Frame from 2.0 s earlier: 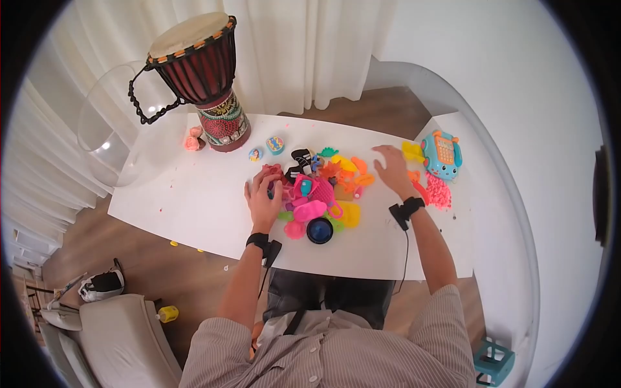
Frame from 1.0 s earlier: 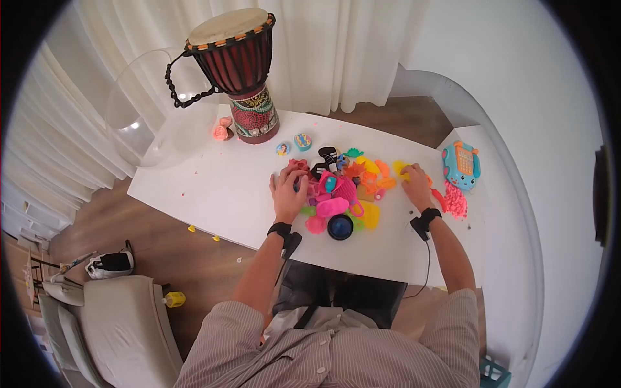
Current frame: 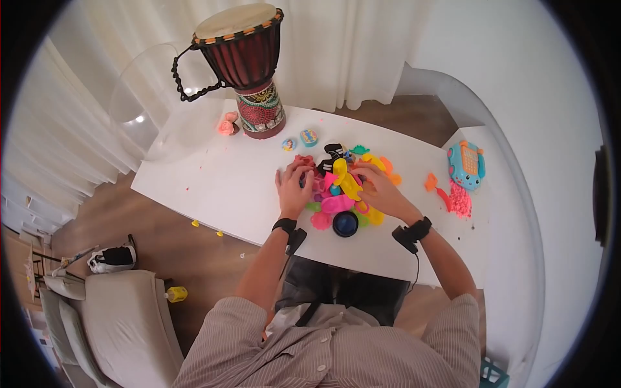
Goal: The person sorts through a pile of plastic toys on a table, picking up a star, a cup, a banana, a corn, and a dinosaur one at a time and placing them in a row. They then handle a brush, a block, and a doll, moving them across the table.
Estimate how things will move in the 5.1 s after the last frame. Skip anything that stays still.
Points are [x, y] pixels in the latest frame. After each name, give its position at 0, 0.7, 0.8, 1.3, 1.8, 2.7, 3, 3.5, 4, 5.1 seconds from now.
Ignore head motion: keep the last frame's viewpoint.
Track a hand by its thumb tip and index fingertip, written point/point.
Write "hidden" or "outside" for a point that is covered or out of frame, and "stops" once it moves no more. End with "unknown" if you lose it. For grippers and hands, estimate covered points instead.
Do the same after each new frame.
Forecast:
long red plastic toy: [444, 198] [443, 190] [440, 185] [357, 168] [361, 174] hidden hidden hidden hidden hidden
small orange plastic toy: [431, 181] [431, 181] [431, 181] [431, 181] [430, 185] [360, 165] hidden hidden hidden hidden
blue toy tin with label: [309, 138] [309, 138] [309, 138] [309, 138] [309, 138] [309, 138] [308, 137] [312, 128] [373, 188] [376, 192]
left hand: [311, 174]/[310, 169] [311, 174]/[310, 169] [311, 173]/[310, 168] [312, 174]/[310, 169] [311, 174]/[310, 169] [311, 173]/[310, 168] [310, 173]/[309, 168] [300, 181]/[303, 163] [300, 181]/[304, 164] [286, 148]/[287, 138]
right hand: [361, 193]/[355, 174] [444, 193]/[444, 184] [440, 190]/[440, 180] [360, 170]/[362, 156] [426, 188]/[431, 173] [352, 176]/[345, 151] [313, 149]/[308, 127] [315, 140]/[313, 120] [375, 199]/[371, 173] [428, 205]/[427, 201]

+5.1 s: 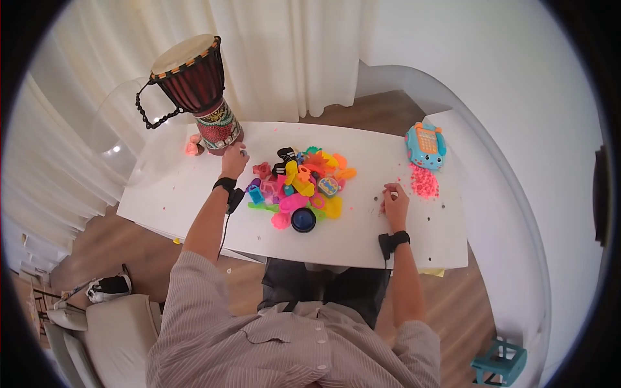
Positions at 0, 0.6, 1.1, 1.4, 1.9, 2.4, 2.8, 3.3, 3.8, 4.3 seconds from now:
left hand: [245, 160]/[245, 151] [273, 180]/[273, 161] [256, 211]/[250, 184] [259, 208]/[252, 185] [255, 204]/[248, 190] [255, 203]/[244, 193] [249, 201]/[238, 191] [248, 201]/[241, 184] [250, 200]/[246, 184] [244, 194]/[242, 185]

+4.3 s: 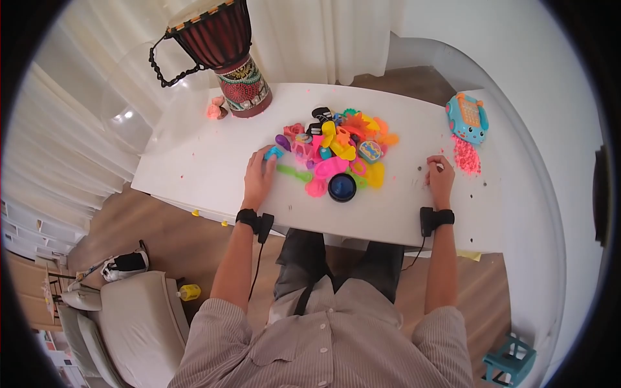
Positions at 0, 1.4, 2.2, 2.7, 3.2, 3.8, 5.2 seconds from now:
small blue toy cup: [274, 153] [270, 157] [274, 164] [276, 158] [276, 162] [274, 173] [275, 172]
flat yellow plastic toy board: [376, 175] [378, 173] [385, 162] [403, 145] [382, 153] [382, 154] [389, 172]
left hand: [274, 157]/[272, 147] [274, 161]/[267, 149] [279, 170]/[278, 152] [282, 165]/[275, 150] [284, 166]/[275, 156] [285, 172]/[283, 165] [286, 173]/[284, 157]
right hand: [432, 161]/[428, 161] [375, 182]/[380, 163] [398, 157]/[398, 169] [406, 158]/[408, 153] [397, 167]/[396, 161] [384, 171]/[390, 148] [397, 163]/[402, 146]

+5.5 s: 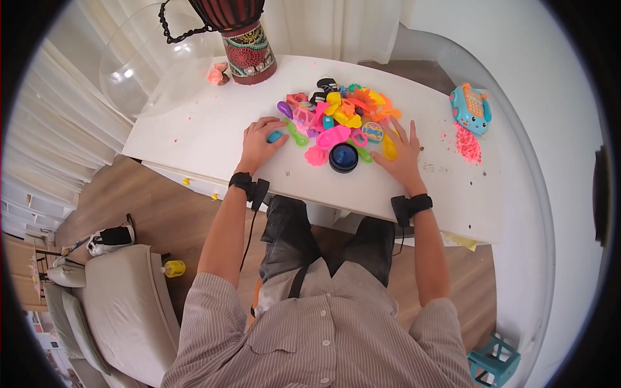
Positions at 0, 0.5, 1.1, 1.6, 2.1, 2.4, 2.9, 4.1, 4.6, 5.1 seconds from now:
blue toy tin with label: [373, 132] [376, 141] [398, 134] [371, 134] [373, 140] [372, 140] [372, 140] [372, 140] [371, 137] [359, 133]
small blue toy cup: [275, 137] [274, 136] [269, 133] [270, 136] [275, 139] [273, 139] [269, 137] [276, 139] [288, 135] [290, 138]
flat yellow plastic toy board: [389, 146] [391, 146] [391, 146] [391, 146] [391, 146] [394, 141] [389, 141] [388, 156] [389, 152] [372, 154]
left hand: [285, 138]/[284, 124] [285, 137]/[284, 126] [279, 134]/[278, 123] [271, 124]/[262, 112] [273, 130]/[273, 117] [267, 138]/[276, 121] [269, 138]/[277, 123] [290, 144]/[293, 125] [307, 147]/[297, 114] [304, 147]/[296, 125]
right hand: [376, 151]/[383, 125] [375, 152]/[380, 134] [396, 141]/[406, 126] [381, 146]/[386, 131] [379, 153]/[378, 136] [390, 139]/[393, 123] [380, 140]/[384, 127] [371, 161]/[376, 136] [373, 160]/[379, 133] [351, 173]/[357, 125]

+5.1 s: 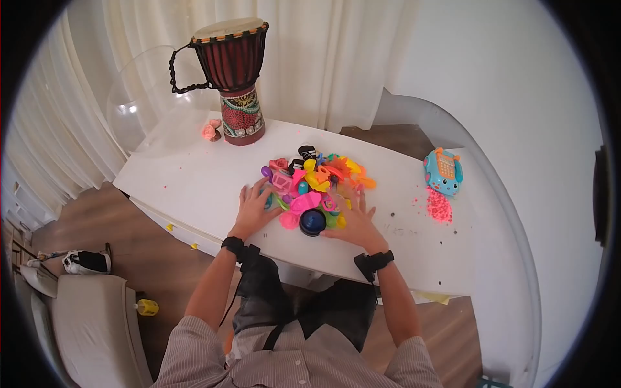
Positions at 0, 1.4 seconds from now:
left hand: [281, 211]/[275, 190] [268, 204]/[271, 180]
right hand: [322, 237]/[330, 193] [349, 209]/[352, 205]

